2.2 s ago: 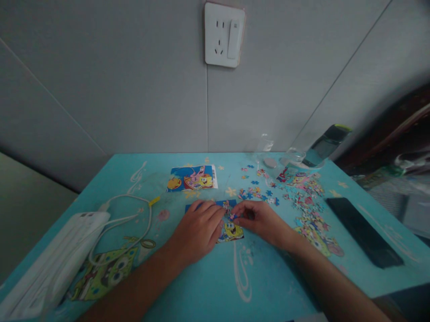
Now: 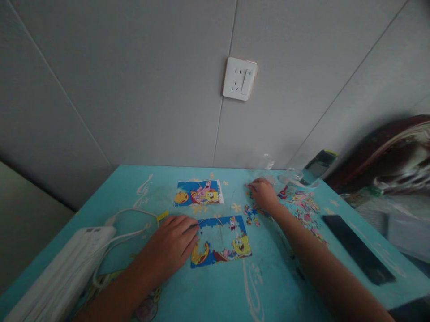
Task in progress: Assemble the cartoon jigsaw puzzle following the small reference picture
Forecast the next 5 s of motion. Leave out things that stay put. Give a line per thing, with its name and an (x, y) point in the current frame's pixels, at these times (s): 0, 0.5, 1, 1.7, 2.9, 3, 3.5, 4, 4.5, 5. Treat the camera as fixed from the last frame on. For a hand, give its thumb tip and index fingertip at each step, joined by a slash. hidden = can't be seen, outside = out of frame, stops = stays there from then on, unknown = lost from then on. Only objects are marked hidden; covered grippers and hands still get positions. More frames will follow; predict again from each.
small pink jigsaw piece: hidden hidden hidden hidden (274, 202) (274, 202) (272, 202) (284, 185) (261, 198) (232, 241)
left hand: (197, 235)/(203, 230) (195, 239)/(201, 232) (191, 247)/(198, 232) (186, 245)/(195, 232) (192, 247)/(199, 231) (192, 246)/(199, 231) (193, 245)/(199, 231) (194, 244)/(199, 231) (194, 239)/(200, 231) (196, 238)/(201, 232)
right hand: (252, 187)/(249, 187) (258, 206)/(251, 202) (273, 207)/(266, 204) (284, 211)/(279, 208) (278, 205)/(274, 203) (278, 204)/(274, 201) (275, 202)/(276, 204) (287, 188)/(284, 184) (264, 202)/(260, 199) (235, 240)/(231, 240)

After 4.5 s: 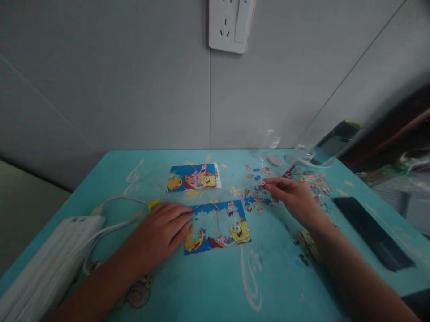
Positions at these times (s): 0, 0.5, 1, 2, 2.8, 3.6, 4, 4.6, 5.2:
small pink jigsaw piece: (262, 182) (228, 229) (221, 230) (229, 215) (213, 227) (203, 231) stops
left hand: (188, 227)/(195, 218) (189, 226)/(195, 219) (191, 224)/(196, 219) (191, 224)/(196, 219) (196, 234)/(195, 221) (200, 248)/(196, 221) stops
right hand: (265, 186)/(261, 183) (232, 228)/(228, 227) (224, 225)/(222, 232) (235, 211)/(222, 211) (215, 222)/(210, 217) (207, 229)/(204, 231) stops

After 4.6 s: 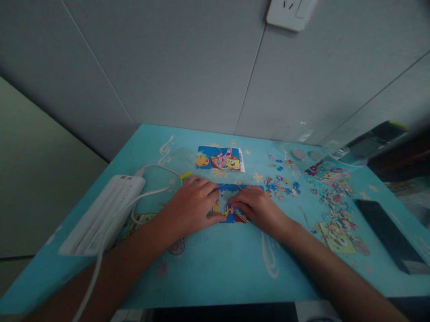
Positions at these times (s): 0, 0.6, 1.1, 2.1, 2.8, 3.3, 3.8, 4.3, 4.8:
small pink jigsaw piece: (229, 205) (229, 205) (239, 200) (288, 164) hidden hidden hidden hidden hidden
right hand: (233, 206)/(229, 207) (233, 205)/(229, 207) (241, 196)/(235, 196) (291, 169)/(287, 167) (300, 182)/(298, 183) (292, 188)/(291, 188) (271, 195)/(268, 191) stops

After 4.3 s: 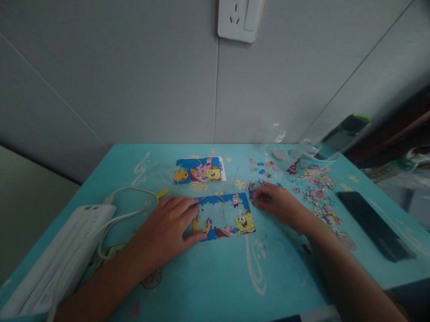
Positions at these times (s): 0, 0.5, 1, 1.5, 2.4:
small multicolored jigsaw piece: (253, 200) (252, 201) (255, 204) (225, 220) (221, 223)
right hand: (256, 202)/(254, 201) (256, 202)/(254, 199) (258, 200)/(257, 205) (224, 220)/(221, 218) (224, 221)/(220, 223)

